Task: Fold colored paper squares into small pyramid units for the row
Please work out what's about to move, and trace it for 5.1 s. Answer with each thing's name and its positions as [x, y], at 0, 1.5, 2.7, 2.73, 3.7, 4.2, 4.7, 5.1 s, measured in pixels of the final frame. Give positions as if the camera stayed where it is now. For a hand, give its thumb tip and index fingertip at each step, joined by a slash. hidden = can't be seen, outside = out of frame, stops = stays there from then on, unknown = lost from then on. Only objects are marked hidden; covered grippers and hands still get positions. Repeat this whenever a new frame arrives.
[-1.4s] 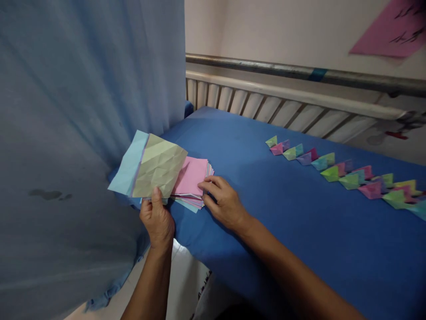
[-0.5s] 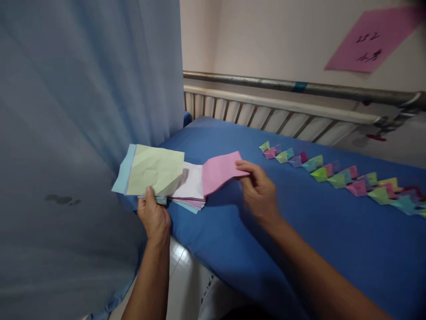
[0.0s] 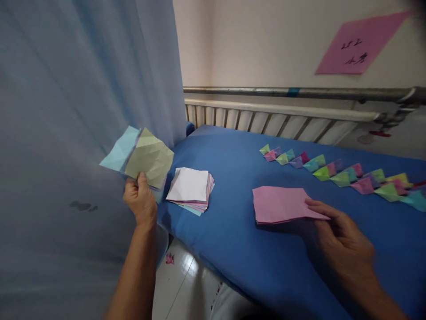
pink paper square: [283, 204] [335, 239] [374, 248] [373, 246] [344, 233] [336, 226] [346, 237] [402, 298]
bunch of green and blue sheets: [141, 156] [184, 182] stops
bunch of lavender and pink sheets: hidden hidden [332, 252] [332, 251] [313, 238] [304, 230] [282, 220] [265, 217]
left hand: [141, 172]/[145, 179] [298, 244]/[312, 259] [336, 244]/[348, 256] [335, 243]/[347, 255] [335, 248]/[336, 247] [344, 248]/[315, 242] [297, 236]/[279, 234] [279, 245]/[257, 223]
right hand: [311, 212]/[309, 207] [352, 268]/[356, 284] [389, 277]/[417, 305] [388, 276]/[418, 305] [380, 258]/[376, 240] [356, 233]/[361, 216] [395, 242]/[384, 233] outside

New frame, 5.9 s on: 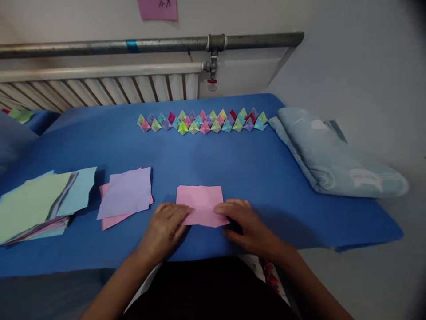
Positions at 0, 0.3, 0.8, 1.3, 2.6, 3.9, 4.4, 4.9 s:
pink paper square: [200, 205] [200, 197] stops
left hand: [186, 219]/[195, 210] [184, 208]/[184, 191] [185, 197]/[179, 178] [185, 196]/[179, 182] [173, 220]/[187, 207] [182, 189]/[180, 186] stops
right hand: [228, 228]/[215, 213] [219, 208]/[213, 196] [218, 197]/[213, 188] [217, 197]/[212, 194] [217, 191]/[213, 188] [219, 194]/[213, 193] stops

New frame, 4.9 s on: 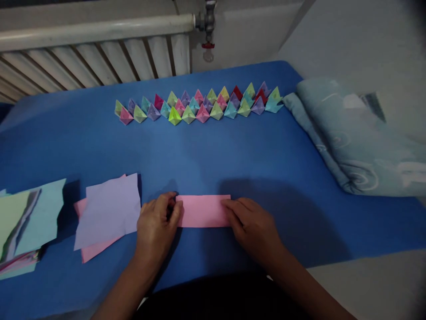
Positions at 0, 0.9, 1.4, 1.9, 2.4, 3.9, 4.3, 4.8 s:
pink paper square: [203, 211] [203, 210] [203, 211] [203, 212] [202, 212] [195, 216] stops
left hand: [178, 201]/[176, 196] [206, 222]/[189, 208] [186, 228]/[201, 215] [203, 238]/[221, 220] [208, 240]/[233, 223] [204, 236]/[202, 233] [200, 228]/[197, 225] [201, 226]/[198, 223]
right hand: [229, 207]/[222, 202] [233, 217]/[221, 202] [236, 218]/[223, 204] [234, 216]/[224, 205] [222, 202]/[216, 191] [230, 222]/[228, 224] [229, 220]/[231, 225] [232, 220]/[232, 224]

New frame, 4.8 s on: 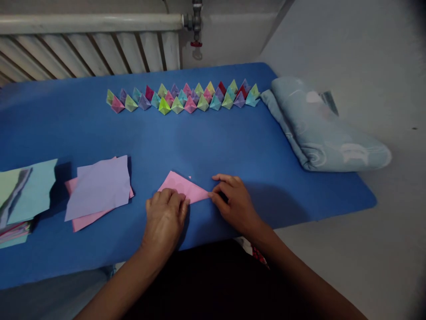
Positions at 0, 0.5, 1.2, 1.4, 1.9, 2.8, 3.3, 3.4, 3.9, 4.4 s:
pink paper square: [182, 188] [181, 187] [182, 188] [181, 186] [181, 190] [192, 206] [193, 213] stops
left hand: [185, 198]/[183, 197] [186, 197]/[183, 198] [182, 198]/[182, 191] [186, 204]/[204, 195] [165, 221]/[180, 204] [178, 210]/[177, 212] [177, 211]/[186, 208] [182, 212]/[189, 210] [185, 223]/[192, 216] [185, 234]/[192, 222]
right hand: [212, 192]/[212, 196] [212, 191]/[213, 197] [213, 192]/[213, 196] [212, 192]/[213, 195] [208, 194]/[203, 189] [202, 221]/[200, 183] [188, 198]/[178, 180] [191, 198]/[179, 178] [217, 218]/[203, 205] [215, 225]/[202, 223]

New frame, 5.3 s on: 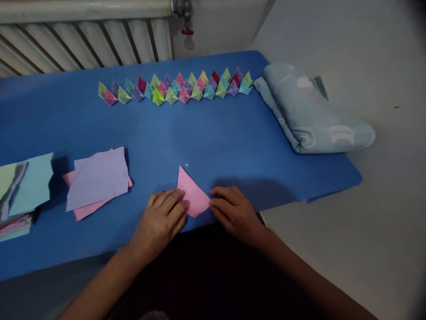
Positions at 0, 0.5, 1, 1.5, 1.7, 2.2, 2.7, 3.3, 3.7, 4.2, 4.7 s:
left hand: [185, 210]/[189, 203] [179, 208]/[188, 202] [182, 202]/[184, 199] [183, 197]/[181, 200] [183, 196]/[180, 199] [183, 195]/[180, 199] [183, 195]/[179, 198] [181, 197]/[173, 200] [183, 204]/[202, 197] [169, 215]/[186, 203] [167, 216]/[183, 201]
right hand: [214, 205]/[207, 206] [214, 204]/[208, 204] [212, 200]/[210, 203] [212, 198]/[211, 203] [211, 198]/[212, 203] [212, 197]/[212, 203] [212, 197]/[211, 204] [213, 199]/[215, 203] [213, 199]/[214, 202] [212, 200]/[214, 203] [210, 198]/[206, 194]

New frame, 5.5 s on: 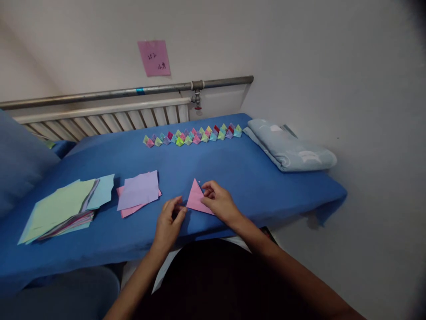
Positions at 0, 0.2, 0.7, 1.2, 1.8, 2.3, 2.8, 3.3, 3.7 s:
pink paper square: [198, 199] [195, 197] [193, 210] [199, 212] [196, 198] [197, 203] [199, 202] [191, 214] [192, 214]
left hand: [185, 207]/[184, 198] [189, 202]/[188, 207] [185, 212]/[183, 221] [190, 211]/[188, 215] [198, 203]/[194, 194] [192, 203]/[193, 194] [189, 202]/[192, 196] [189, 196]/[187, 203] [189, 197]/[186, 206]
right hand: [203, 199]/[201, 190] [201, 199]/[201, 189] [194, 197]/[193, 194] [198, 209]/[195, 203] [200, 199]/[192, 195] [199, 198]/[194, 196] [205, 197]/[198, 195] [200, 208]/[188, 206] [195, 205]/[194, 200]

